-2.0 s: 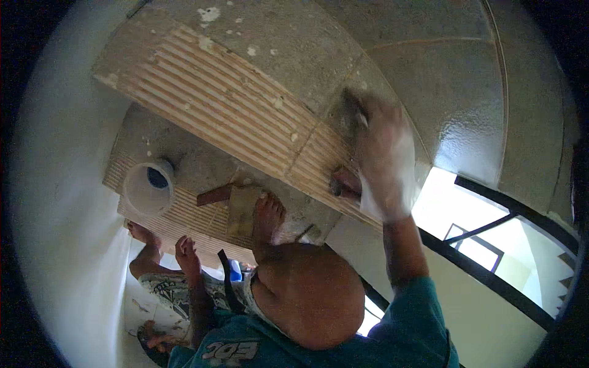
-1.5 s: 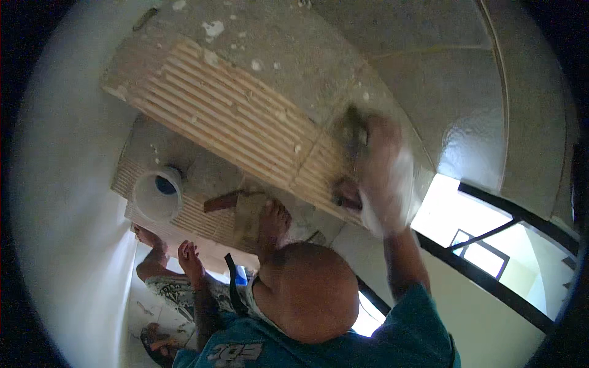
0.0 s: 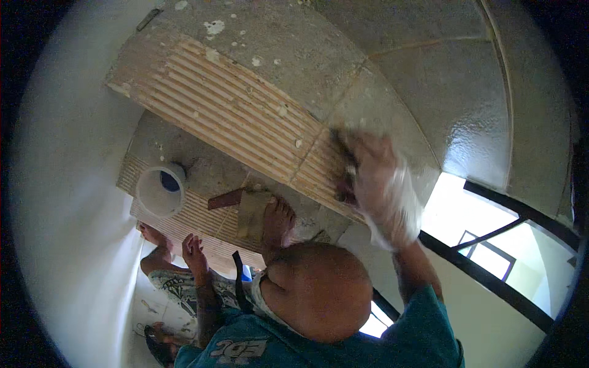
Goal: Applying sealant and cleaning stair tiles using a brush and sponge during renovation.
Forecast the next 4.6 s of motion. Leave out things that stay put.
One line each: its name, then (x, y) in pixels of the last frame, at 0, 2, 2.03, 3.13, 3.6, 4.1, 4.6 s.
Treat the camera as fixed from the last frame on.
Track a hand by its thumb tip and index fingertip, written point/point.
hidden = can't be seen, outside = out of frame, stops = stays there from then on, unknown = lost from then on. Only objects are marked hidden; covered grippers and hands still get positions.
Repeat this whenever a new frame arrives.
dark worn scouring pad: (343, 147) (359, 156) (358, 145) (417, 182) (418, 176) (413, 179) (402, 196)
left hand: (196, 239)/(194, 235) (187, 236)/(185, 233) (187, 238)/(185, 234) (179, 239)/(177, 237) (178, 245)/(174, 241) (176, 242)/(174, 239) (172, 239)/(172, 236)
right hand: (359, 154)/(356, 126) (365, 164)/(370, 139) (362, 165)/(367, 138) (423, 188)/(423, 182) (426, 183)/(425, 175) (420, 185)/(419, 177) (400, 194)/(402, 181)

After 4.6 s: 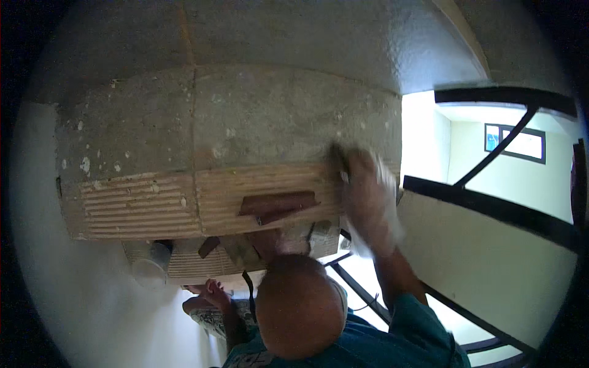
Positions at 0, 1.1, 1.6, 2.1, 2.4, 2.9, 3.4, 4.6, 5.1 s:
dark worn scouring pad: (339, 159) (369, 126) (372, 133) (379, 125) (382, 129) (366, 136) (359, 116) (194, 162) (131, 152)
left hand: (195, 292)/(194, 290) (193, 291)/(190, 290) (197, 287)/(193, 285) (194, 290)/(190, 288) (197, 289)/(193, 287) (191, 292)/(187, 290) (181, 291)/(182, 283) (202, 282)/(199, 281) (211, 283)/(204, 281)
right hand: (335, 159)/(329, 142) (376, 143)/(372, 133) (382, 147)/(380, 133) (388, 139)/(386, 128) (392, 126)/(388, 120) (379, 126)/(372, 118) (374, 120)/(370, 111) (216, 170)/(185, 151) (142, 139)/(124, 145)

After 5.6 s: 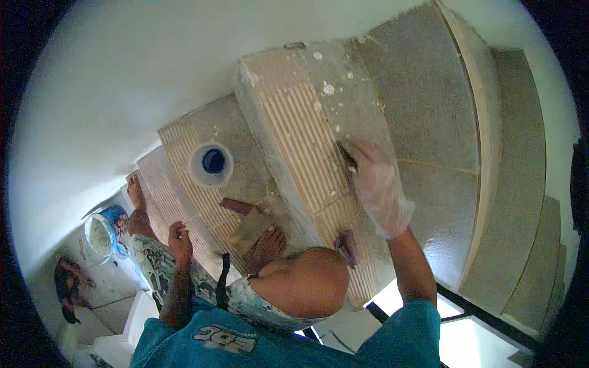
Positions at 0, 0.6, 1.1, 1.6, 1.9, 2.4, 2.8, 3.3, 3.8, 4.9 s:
dark worn scouring pad: (347, 156) (329, 117) (328, 105) (329, 100) (332, 106) (334, 102) (325, 84) (312, 77) (320, 69) (303, 62)
left hand: (179, 231)/(177, 223) (186, 236)/(182, 229) (185, 239)/(182, 232) (187, 240)/(183, 232) (189, 240)/(185, 233) (191, 243)/(187, 236) (194, 247)/(188, 239) (193, 247)/(187, 239) (197, 247)/(191, 239) (191, 242)/(187, 238)
right hand: (349, 151)/(342, 136) (349, 120)/(344, 111) (344, 111)/(335, 97) (343, 111)/(338, 96) (341, 110)/(340, 97) (342, 114)/(336, 96) (345, 85)/(336, 66) (329, 83)/(329, 70) (335, 74)/(332, 61) (333, 74)/(337, 69)

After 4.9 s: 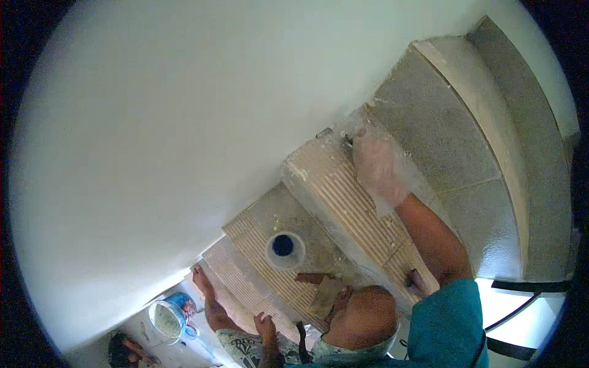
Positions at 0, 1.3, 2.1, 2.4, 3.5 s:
dark worn scouring pad: (348, 142) (394, 157) (397, 148) (389, 144) (400, 198)
right hand: (375, 144)/(376, 138) (401, 159)/(402, 156) (405, 152)/(404, 145) (403, 153)/(402, 143) (403, 196)/(395, 187)

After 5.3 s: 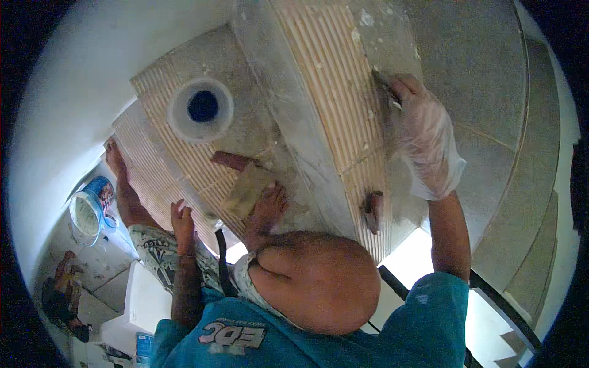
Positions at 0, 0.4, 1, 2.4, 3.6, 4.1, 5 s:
dark worn scouring pad: (387, 87) (395, 95) (399, 109) (401, 104) (387, 99) (398, 78) (384, 35)
left hand: (186, 210)/(182, 201) (197, 204)/(189, 196) (201, 205)/(197, 198) (187, 207)/(184, 199) (180, 209)/(174, 201) (185, 206)/(180, 198) (184, 205)/(181, 199)
right hand: (404, 106)/(393, 84) (401, 94)/(396, 75) (409, 106)/(406, 85) (398, 88)/(404, 81) (388, 83)/(395, 71) (399, 54)/(404, 60) (393, 39)/(397, 40)

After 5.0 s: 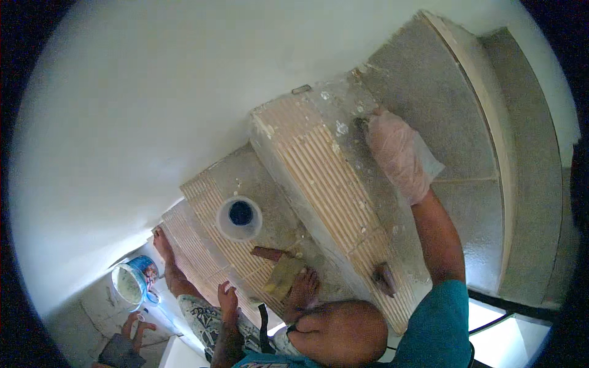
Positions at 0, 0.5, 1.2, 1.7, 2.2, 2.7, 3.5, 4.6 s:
dark worn scouring pad: (363, 127) (373, 123) (407, 157) (355, 85) (415, 134) (388, 67) (407, 194) (406, 202)
left hand: (231, 289)/(228, 283) (237, 288)/(234, 282) (236, 288)/(232, 280) (237, 286)/(234, 280) (237, 287)/(234, 279) (237, 287)/(235, 281) (221, 286)/(218, 280) (212, 283)/(208, 272)
right hand: (370, 128)/(374, 127) (375, 126)/(380, 121) (407, 161)/(413, 158) (360, 94)/(365, 90) (415, 141)/(424, 143) (391, 82)/(394, 77) (415, 182)/(415, 181) (389, 274)/(403, 269)

